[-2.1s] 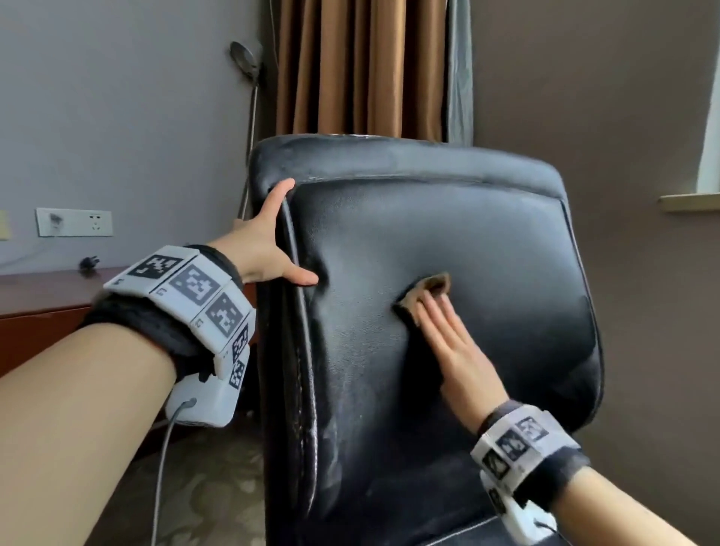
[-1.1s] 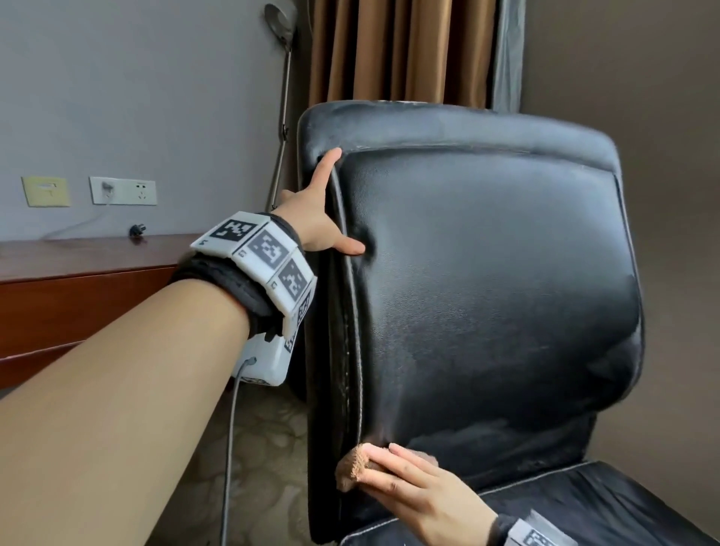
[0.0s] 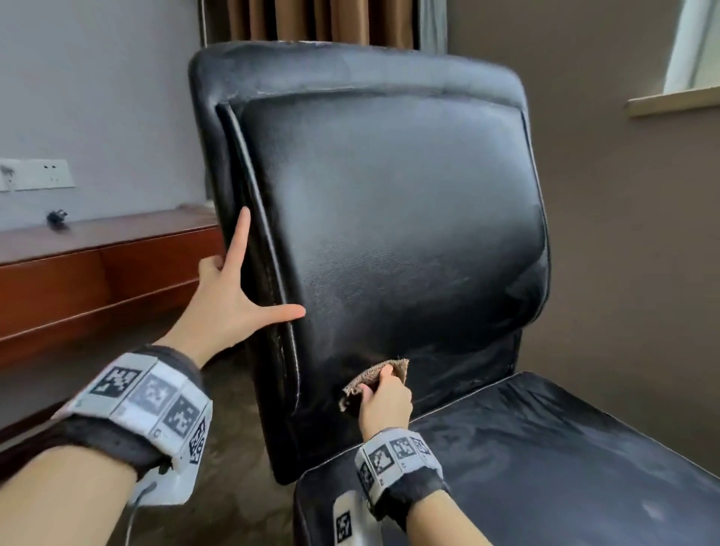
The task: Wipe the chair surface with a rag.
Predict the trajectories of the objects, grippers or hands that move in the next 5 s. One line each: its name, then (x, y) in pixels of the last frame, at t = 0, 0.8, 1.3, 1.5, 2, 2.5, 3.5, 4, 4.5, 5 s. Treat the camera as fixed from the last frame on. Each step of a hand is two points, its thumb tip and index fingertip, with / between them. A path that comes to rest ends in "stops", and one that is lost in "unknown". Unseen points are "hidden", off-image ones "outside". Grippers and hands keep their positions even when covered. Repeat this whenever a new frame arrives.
brown rag: (374, 379) (407, 370) (442, 369) (469, 333) (461, 357) (525, 268) (477, 264) (415, 279) (341, 298) (328, 121)
black leather swivel chair: (388, 270) (383, 263) (384, 256) (383, 259) (373, 257) (380, 260) (395, 272) (395, 260) (380, 271) (331, 165)
left hand: (308, 306)/(244, 202) (315, 319)/(290, 189) (353, 367)/(376, 274) (355, 368)/(373, 276) (358, 370)/(374, 277) (360, 366)/(377, 280) (290, 149)/(268, 41) (281, 137)/(232, 42) (260, 132)/(207, 35) (224, 127)/outside
right hand: (367, 380)/(384, 370) (398, 372)/(409, 373) (434, 373)/(444, 369) (457, 338)/(483, 325) (467, 356)/(468, 358) (498, 300)/(517, 254) (453, 315)/(457, 253) unknown

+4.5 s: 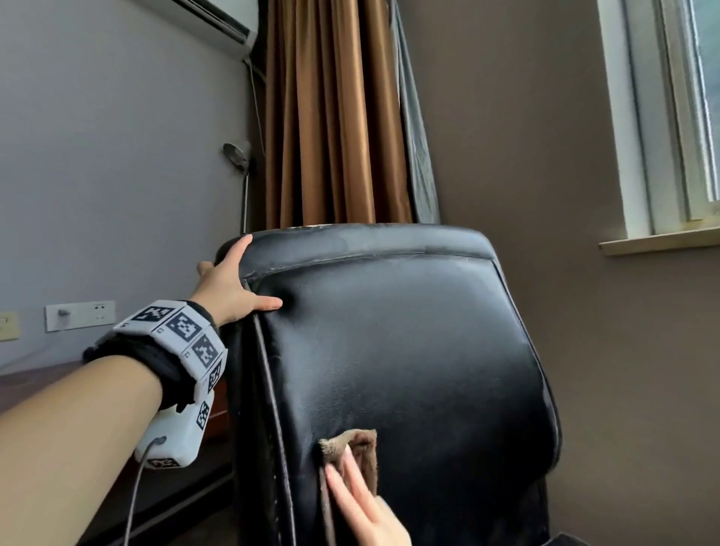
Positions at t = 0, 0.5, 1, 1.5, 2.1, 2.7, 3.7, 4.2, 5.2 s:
brown rag: (350, 453) (337, 290) (265, 210) (253, 221) (395, 248) (399, 299) (317, 263) (246, 246) hidden
black leather swivel chair: (388, 422) (337, 339) (334, 211) (284, 213) (333, 223) (342, 236) (332, 242) (316, 217) outside
left hand: (281, 301)/(247, 235) (252, 309)/(209, 216) (246, 267)/(238, 185) (227, 264)/(216, 174) (270, 261)/(280, 197) (271, 270)/(283, 202) (271, 275)/(282, 204) (199, 260)/(255, 196) outside/(218, 82)
right hand: (347, 502)/(341, 445) (357, 341)/(329, 294) (282, 246)/(261, 206) (289, 241)/(246, 210) (401, 270)/(394, 239) (396, 318)/(403, 292) (325, 285)/(303, 252) (256, 284)/(228, 224) unknown

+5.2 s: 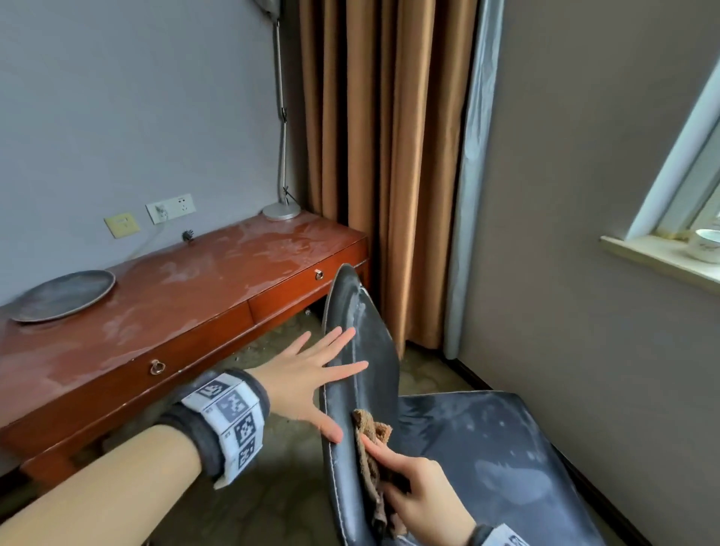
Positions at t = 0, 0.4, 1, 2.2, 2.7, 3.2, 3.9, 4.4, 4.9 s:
brown rag: (372, 450) outside outside outside outside outside outside outside outside
black leather swivel chair: (371, 400) (448, 513) outside outside outside outside outside outside outside
left hand: (347, 441)/(371, 358) outside/(422, 465) outside outside outside outside outside outside outside
right hand: (382, 481)/(348, 437) outside outside outside outside outside outside outside outside

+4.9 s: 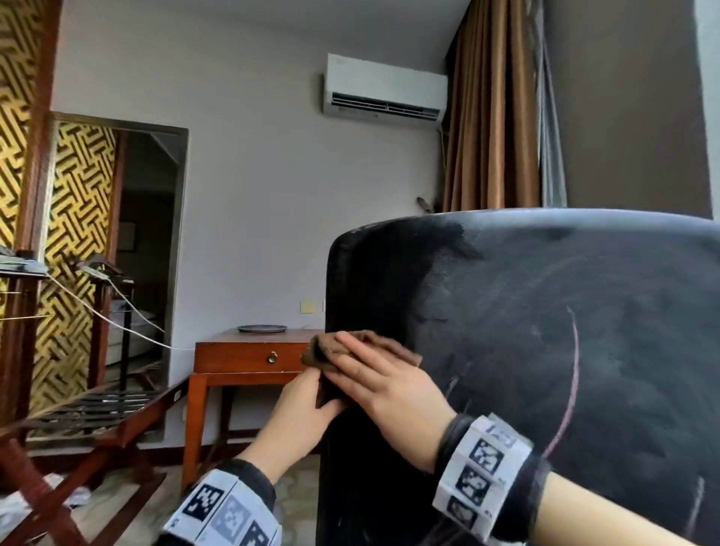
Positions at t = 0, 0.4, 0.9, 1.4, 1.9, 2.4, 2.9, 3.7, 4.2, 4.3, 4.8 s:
brown rag: (351, 350) (387, 347) (436, 307) (500, 249) (576, 205) (579, 254) (506, 348) (434, 388) (373, 429) (371, 434) (367, 442)
black leather swivel chair: (523, 433) (519, 436) (522, 435) (514, 432) (512, 433) (504, 433) (506, 427) (526, 439) (514, 433) stops
left hand: (345, 397)/(345, 362) (370, 409)/(343, 315) (370, 408)/(344, 314) (371, 409)/(344, 315) (371, 410)/(344, 315) (376, 412)/(351, 317) (377, 414)/(351, 318) (363, 477)/(333, 372) (365, 486)/(323, 380) (370, 489)/(316, 379) (356, 488)/(325, 401)
right hand: (341, 379)/(332, 370) (397, 377)/(369, 357) (456, 343)/(425, 318) (506, 297)/(484, 262) (559, 261)/(557, 210) (555, 306)/(560, 256) (516, 405)/(490, 351) (447, 433)/(417, 395) (389, 478)/(355, 437) (392, 483)/(353, 447) (392, 483)/(347, 458)

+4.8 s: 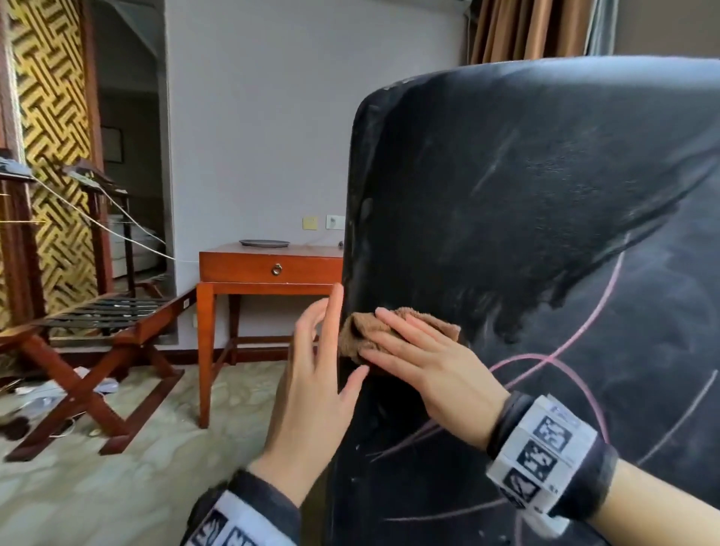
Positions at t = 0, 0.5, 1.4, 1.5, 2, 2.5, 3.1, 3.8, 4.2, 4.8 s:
brown rag: (385, 332) (404, 279) (366, 336) (367, 363) (375, 387) (363, 423) (336, 432) (396, 512) (417, 463) (435, 379)
black leather swivel chair: (540, 326) (540, 326) (514, 311) (513, 309) (509, 311) (485, 326) (450, 343) (447, 339) (475, 338) (503, 338)
left hand: (374, 371)/(345, 286) (420, 328)/(408, 297) (389, 382)/(385, 332) (387, 413)/(386, 355) (367, 430)/(391, 387) (364, 468)/(378, 421) (349, 477)/(352, 430) (360, 544)/(406, 515) (396, 497)/(424, 460) (425, 425)/(450, 380)
right hand: (409, 368)/(364, 346) (424, 315)/(393, 274) (461, 354)/(453, 287) (471, 349)/(460, 286) (488, 353)/(477, 287) (436, 409)/(423, 333) (439, 404)/(426, 336) (433, 400)/(418, 337) (474, 418)/(466, 342) (492, 433)/(483, 344)

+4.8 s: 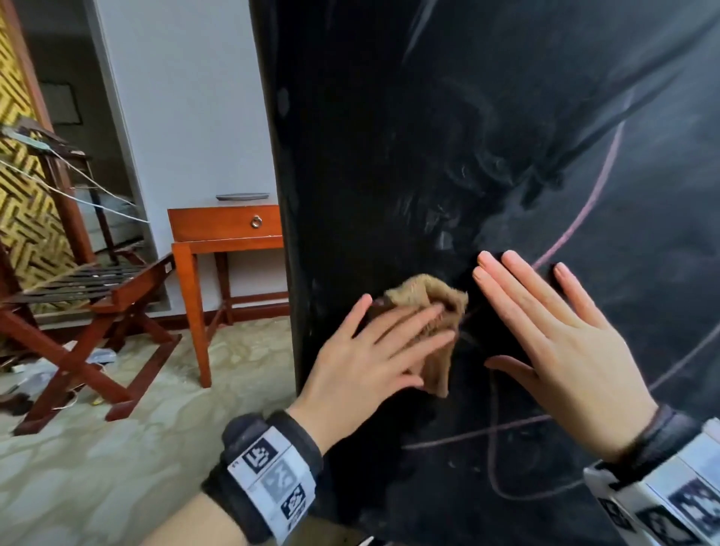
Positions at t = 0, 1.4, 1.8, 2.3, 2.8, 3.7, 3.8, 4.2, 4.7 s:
brown rag: (425, 317) (574, 136) outside outside outside outside outside outside outside
black leather swivel chair: (506, 259) (584, 162) (584, 162) (569, 160) (560, 155) (571, 166) (574, 165) (579, 167) (583, 168)
left hand: (416, 369)/(443, 317) (530, 247)/(527, 51) (545, 83)/outside (566, 103)/outside (555, 102)/outside (583, 87)/outside (588, 85)/outside (583, 89)/outside (588, 85)/outside
right hand: (494, 371)/(481, 269) (506, 194)/(486, 146) outside (682, 17)/outside outside outside outside outside outside

